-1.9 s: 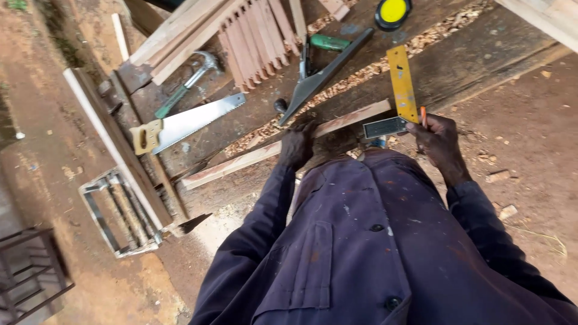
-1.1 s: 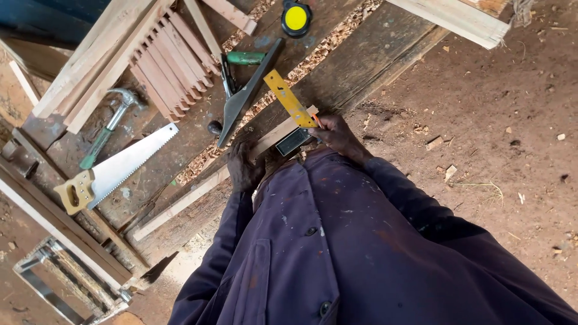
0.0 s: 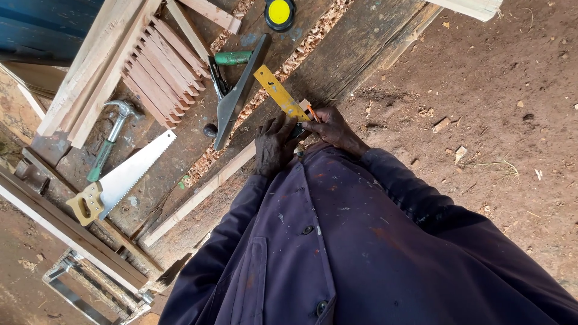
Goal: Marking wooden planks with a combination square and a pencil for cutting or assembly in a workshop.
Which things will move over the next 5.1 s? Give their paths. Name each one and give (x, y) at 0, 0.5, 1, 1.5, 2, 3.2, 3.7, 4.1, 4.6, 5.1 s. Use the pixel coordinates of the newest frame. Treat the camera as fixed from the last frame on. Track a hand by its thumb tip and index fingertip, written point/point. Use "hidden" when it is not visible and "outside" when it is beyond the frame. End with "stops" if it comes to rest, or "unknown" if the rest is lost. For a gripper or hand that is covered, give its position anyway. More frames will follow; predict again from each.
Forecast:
try square with yellow blade: (283, 97) (283, 98) (283, 97) (282, 98) (281, 99) (364, 114) (358, 128) (337, 126) (324, 102) (300, 92)
orange pencil: (313, 113) (333, 98) (337, 104) (323, 104) (326, 109) (384, 136) (377, 152) (361, 150) (356, 119) (333, 99)
long narrow wooden plank: (229, 170) (228, 170) (229, 169) (228, 171) (226, 171) (179, 150) (114, 244) (203, 202) (226, 192) (223, 174)
left hand: (301, 140)/(296, 117) (300, 141)/(295, 117) (301, 141)/(296, 117) (300, 142)/(296, 118) (300, 143)/(294, 118) (182, 183)/(172, 185) (105, 247)/(119, 240) (185, 212)/(192, 206) (211, 193)/(218, 198) (211, 174)/(221, 177)
right hand: (300, 124)/(303, 126) (323, 101)/(317, 110) (319, 99)/(315, 99) (308, 103)/(308, 110) (316, 110)/(319, 118) (369, 139)/(368, 136) (362, 153)/(361, 149) (346, 152)/(345, 150) (343, 123)/(340, 122) (325, 108)/(322, 109)

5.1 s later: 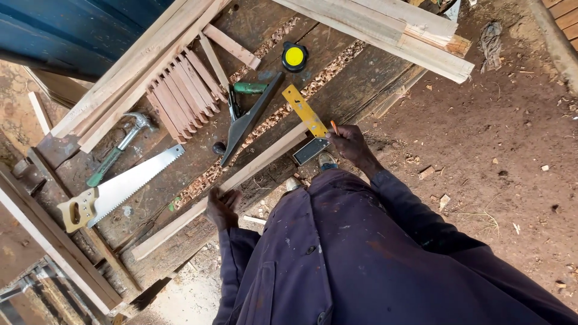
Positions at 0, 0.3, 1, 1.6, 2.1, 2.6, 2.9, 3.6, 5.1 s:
try square with yellow blade: (307, 119) (301, 126) (302, 112) (299, 111) (300, 112) (298, 112) (297, 111) (297, 112) (302, 122)
orange pencil: (335, 128) (327, 133) (325, 127) (331, 130) (354, 119) (339, 123) (333, 124) (333, 115) (328, 132)
long narrow wooden plank: (226, 188) (230, 184) (241, 180) (241, 176) (244, 176) (241, 177) (238, 178) stops
left hand: (215, 186)/(222, 190) (208, 193)/(220, 197) (327, 154)/(313, 126) (314, 147)/(311, 129) (315, 147)/(312, 129) (315, 147)/(311, 129) (314, 147)/(311, 128) (314, 149)/(310, 130) (279, 158)/(279, 146)
right hand: (328, 135)/(325, 136) (323, 137)/(320, 137) (318, 134)/(316, 138) (317, 137)/(319, 136) (349, 114)/(338, 126) (329, 118)/(326, 115) (325, 120)/(321, 117) (325, 119)/(330, 130) (323, 140)/(325, 143)

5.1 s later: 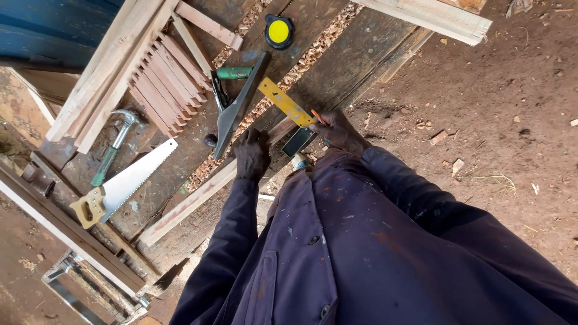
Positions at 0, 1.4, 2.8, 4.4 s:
try square with yellow blade: (289, 108) (286, 110) (284, 113) (287, 122)
orange pencil: (319, 117) (316, 130) (316, 137) hidden
long narrow wooden plank: (224, 176) (224, 170) (218, 173) (236, 164)
left hand: (269, 149)/(267, 137) (301, 150)/(295, 130) (299, 152)/(295, 131) (225, 176)/(216, 168)
right hand: (314, 126)/(316, 129) (299, 133)/(300, 134) (306, 135)/(305, 131) (298, 142)/(293, 135)

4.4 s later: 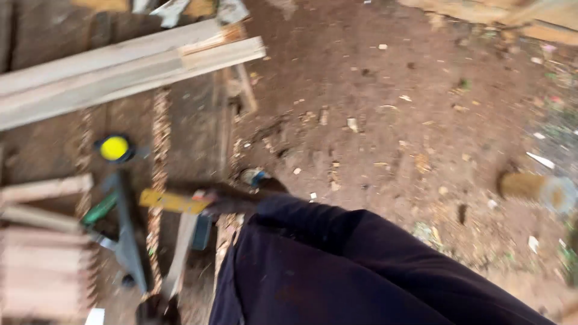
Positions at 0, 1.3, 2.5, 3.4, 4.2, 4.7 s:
try square with yellow blade: (181, 206) (172, 205) (172, 205) (170, 207) (168, 207) (172, 216)
long narrow wooden plank: (176, 275) (165, 303) (164, 302) (162, 307) (162, 310) (159, 324)
left hand: (173, 295)/(159, 295) (212, 223)/(194, 210) (211, 223)/(195, 212) (211, 225)/(194, 213) (210, 226)/(194, 214) (209, 228)/(194, 221)
right hand: (203, 213)/(196, 210) (204, 210)/(207, 209) (206, 209)/(207, 208) (197, 196)/(191, 195) (193, 211)/(191, 208) (202, 213)/(211, 211)

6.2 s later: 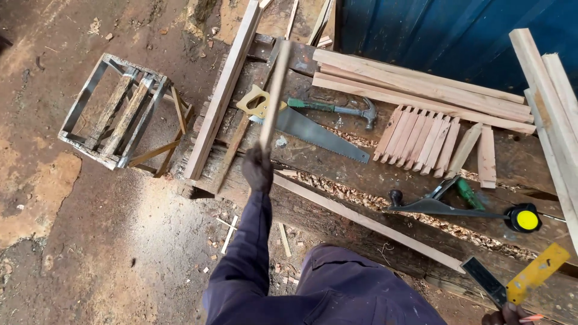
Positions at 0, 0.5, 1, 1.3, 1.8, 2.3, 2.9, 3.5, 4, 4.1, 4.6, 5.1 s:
try square with yellow blade: hidden hidden (533, 287) (533, 274) outside (526, 303) (497, 286) (471, 269) (497, 272) (497, 273) (492, 270) (491, 269)
orange pencil: hidden hidden outside (536, 312) outside outside (505, 322) (480, 298) (501, 309) (502, 310) (494, 305) (493, 306)
long narrow wooden plank: (269, 122) (219, 117) (234, 110) stops
long narrow wooden plank: (361, 219) (361, 219) (361, 219) (338, 212) (364, 227) (342, 219) (352, 223) (365, 232) (375, 236) stops
left hand: (272, 149)/(263, 146) (240, 90)/(232, 85) (272, 152)/(272, 146) (359, 216)/(361, 207) (377, 232)/(380, 222) (375, 242)/(375, 229) (387, 239)/(390, 236) (419, 267)/(425, 255) (467, 306)/(488, 292) (467, 306)/(487, 293) (466, 305)/(483, 292) (464, 305)/(482, 292)

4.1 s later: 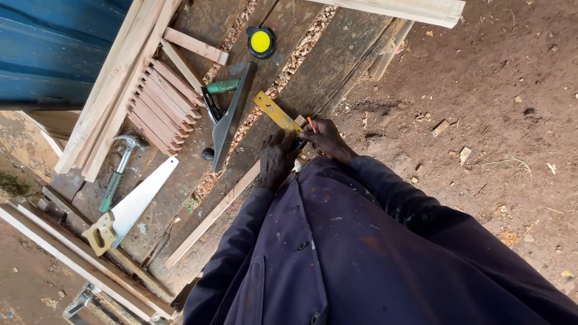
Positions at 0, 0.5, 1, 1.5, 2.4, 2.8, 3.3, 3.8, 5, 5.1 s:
try square with yellow blade: (279, 115) (279, 114) (279, 115) (279, 115) (280, 118) (279, 116) (283, 121) (307, 113) (282, 120) (283, 119)
orange pencil: (312, 125) (312, 124) (313, 125) (313, 125) (314, 126) (313, 122) (311, 127) (332, 121) (308, 134) (309, 134)
left hand: (301, 153)/(294, 132) (302, 152)/(295, 132) (302, 153)/(296, 132) (302, 152)/(295, 133) (302, 154)/(295, 133) (302, 154)/(296, 133) (301, 149)/(299, 136) (280, 162)/(275, 147) (307, 155)/(297, 134) (305, 155)/(297, 136)
right hand: (301, 133)/(305, 131) (300, 133)/(304, 130) (300, 133)/(304, 130) (300, 134)/(305, 131) (304, 122)/(301, 121) (302, 121)/(298, 120) (305, 135)/(311, 133) (324, 132)/(336, 142) (296, 143)/(303, 146) (302, 142)/(306, 145)

